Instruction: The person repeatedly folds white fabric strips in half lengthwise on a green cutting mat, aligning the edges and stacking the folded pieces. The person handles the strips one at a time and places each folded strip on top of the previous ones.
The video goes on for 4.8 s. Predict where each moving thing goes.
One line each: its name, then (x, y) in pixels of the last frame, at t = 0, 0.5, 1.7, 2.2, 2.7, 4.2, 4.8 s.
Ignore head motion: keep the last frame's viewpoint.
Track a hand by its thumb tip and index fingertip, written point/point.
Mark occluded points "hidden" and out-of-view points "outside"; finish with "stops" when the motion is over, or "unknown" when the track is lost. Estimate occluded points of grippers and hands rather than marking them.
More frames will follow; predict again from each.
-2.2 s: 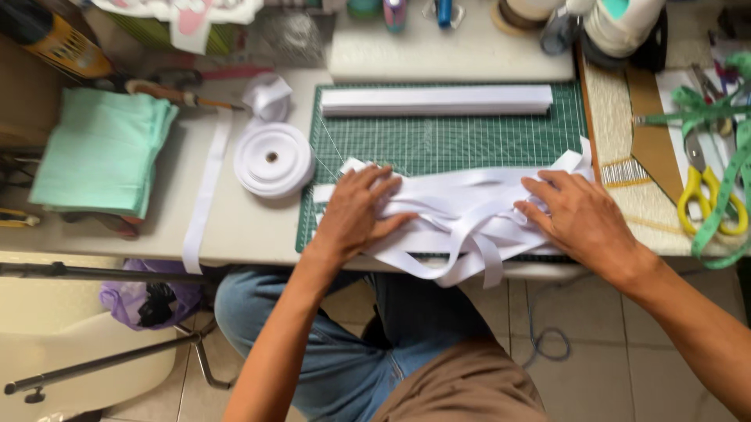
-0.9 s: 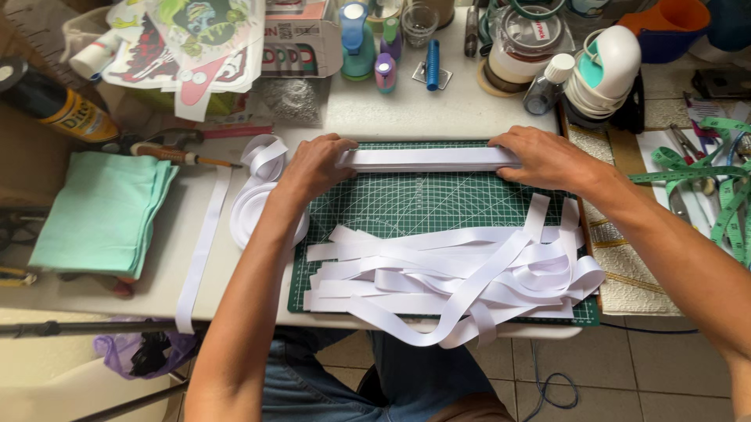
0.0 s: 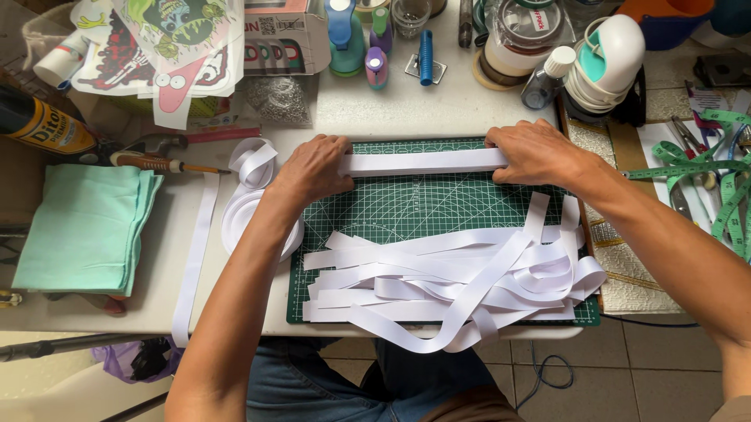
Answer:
stack of white ribbon strips: (422, 162) (428, 161) (420, 177) (422, 176) (413, 112) (410, 100) (408, 102)
left hand: (348, 181)/(343, 154) (350, 170)/(339, 158) (342, 196)/(338, 173) (322, 191)/(323, 171) (317, 109)/(319, 99) (319, 95)/(319, 99) (315, 97)/(310, 102)
right hand: (500, 177)/(493, 145) (501, 162)/(496, 149) (506, 190)/(498, 162) (519, 182)/(513, 158) (515, 105)/(515, 93) (507, 85)/(501, 76) (504, 91)/(499, 82)

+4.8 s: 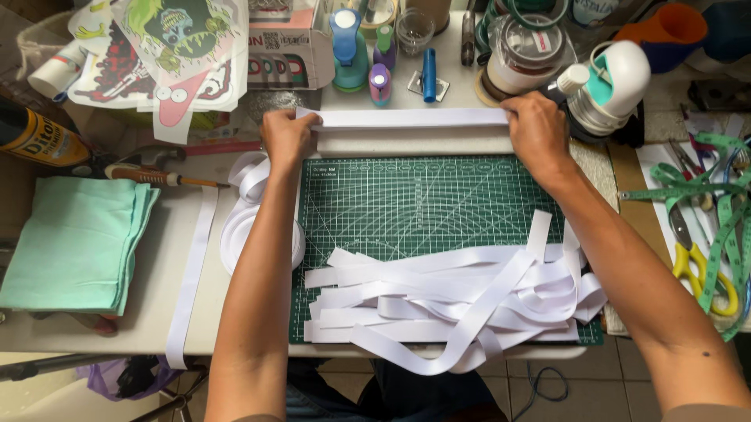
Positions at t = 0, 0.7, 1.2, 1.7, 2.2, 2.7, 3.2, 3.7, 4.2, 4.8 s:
small bottle with white cap: (566, 86) (566, 86) (581, 77) (570, 99) (417, 38) hidden hidden hidden hidden hidden
left hand: (319, 113)/(314, 118) (422, 169)/(417, 121) (429, 169)/(419, 120) (418, 165)/(398, 106) (409, 173)/(377, 114) (406, 173)/(373, 120) (408, 169)/(376, 118) (397, 161)/(369, 120) (399, 192)/(398, 181) (341, 275)/(343, 261)
right hand: (508, 111)/(502, 102) (510, 129)/(505, 111) (523, 98)/(528, 85) (556, 81)/(582, 40) (419, 16)/outside unknown

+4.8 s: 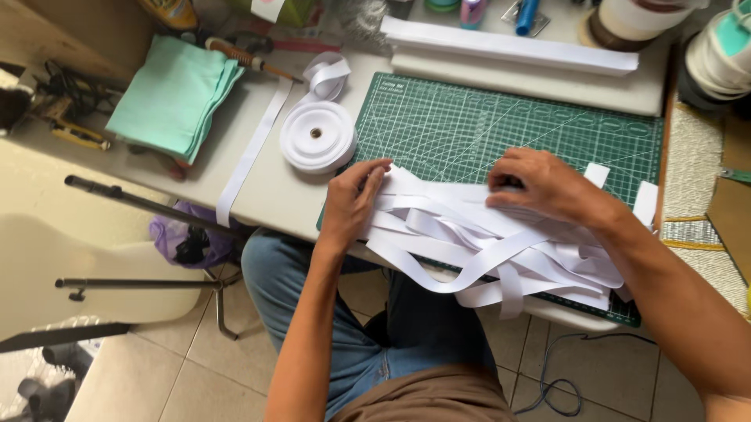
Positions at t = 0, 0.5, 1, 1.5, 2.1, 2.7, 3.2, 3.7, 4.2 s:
white ribbon strip: (469, 192) (468, 178) (472, 180) (490, 185) (493, 146) (483, 132) (483, 125) stops
left hand: (381, 171)/(386, 160) (299, 155)/(345, 148) (294, 150)/(323, 139) (447, 174)/(452, 159) (429, 124)/(432, 104) (473, 160)/(453, 123) (469, 146)/(447, 116) (474, 147)/(455, 119) (481, 143)/(462, 112)
right hand: (490, 205)/(493, 191) (493, 192)/(486, 171) (494, 191)/(487, 175) (517, 203)/(520, 189) (557, 139)/(557, 116) (563, 149)/(568, 125) (552, 163)/(541, 145) (588, 134)/(591, 127) (587, 137)/(594, 128)

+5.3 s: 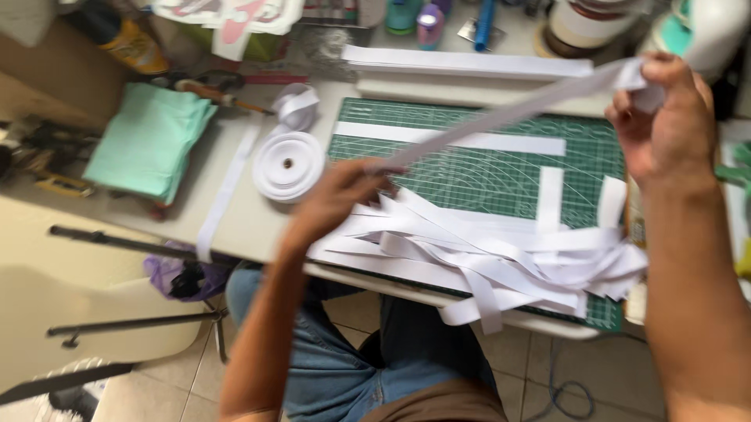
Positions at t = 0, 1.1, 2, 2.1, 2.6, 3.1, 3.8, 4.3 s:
white ribbon strip: (516, 111) (479, 157) (452, 135) (450, 135) (449, 135) (447, 134) (451, 136) (444, 136)
left hand: (383, 178)/(402, 172) (404, 165)/(400, 154) (353, 123)/(355, 112) (350, 124)/(351, 109) (338, 117)/(345, 105) stops
right hand: (653, 67)/(648, 60) (560, 144)/(554, 144) (550, 146)/(554, 132) (548, 147)/(553, 133) (557, 145)/(560, 135) (557, 142)/(563, 133) (562, 149)/(565, 140) (552, 147)/(556, 139)

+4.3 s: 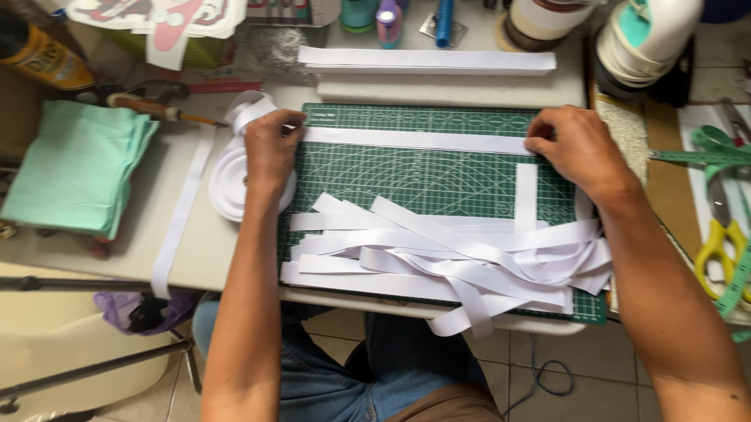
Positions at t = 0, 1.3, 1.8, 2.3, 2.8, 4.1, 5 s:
white ribbon strip: (469, 247) (483, 235) (457, 175) (420, 128) (421, 125) (417, 140) (416, 140)
left hand: (304, 128)/(304, 113) (451, 227)/(447, 222) (365, 147)/(365, 133) (303, 133)/(315, 148) (310, 114)/(312, 115) (299, 131)/(299, 120) (302, 133)/(300, 121)
right hand: (525, 144)/(528, 135) (481, 193)/(474, 190) (493, 195)/(501, 203) (527, 118)/(523, 127) (539, 132)/(540, 128) (530, 147)/(534, 141) (527, 148)/(530, 140)

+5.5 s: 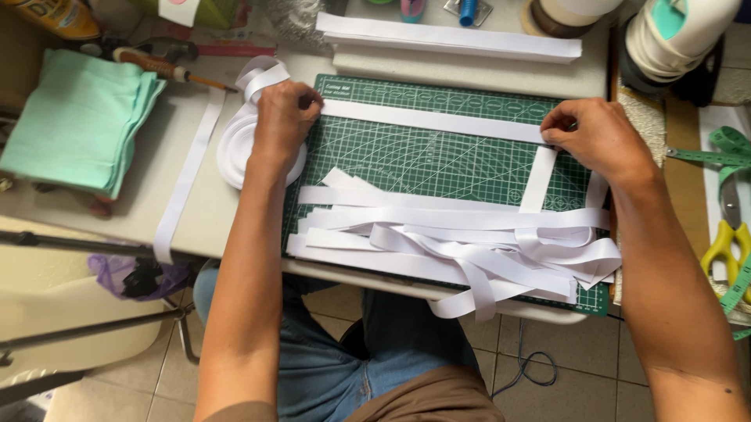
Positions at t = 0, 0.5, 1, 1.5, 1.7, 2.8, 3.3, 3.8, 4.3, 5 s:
white ribbon strip: (542, 249) (542, 249) (542, 222) (478, 123) (444, 121) (429, 120) (428, 117) (438, 122) stops
left hand: (316, 104)/(322, 99) (440, 205)/(441, 199) (561, 235)/(549, 221) (428, 137)/(413, 150) (368, 122)/(361, 134) (310, 91)/(307, 83) (315, 93)/(314, 83) (311, 97)/(308, 87) stops
right hand: (545, 138)/(545, 130) (550, 106)/(554, 98) (545, 107)/(533, 126) (543, 129)/(521, 127) (538, 128)/(518, 117) (547, 122)/(547, 117) (548, 123)/(547, 120) (554, 131)/(553, 126) stops

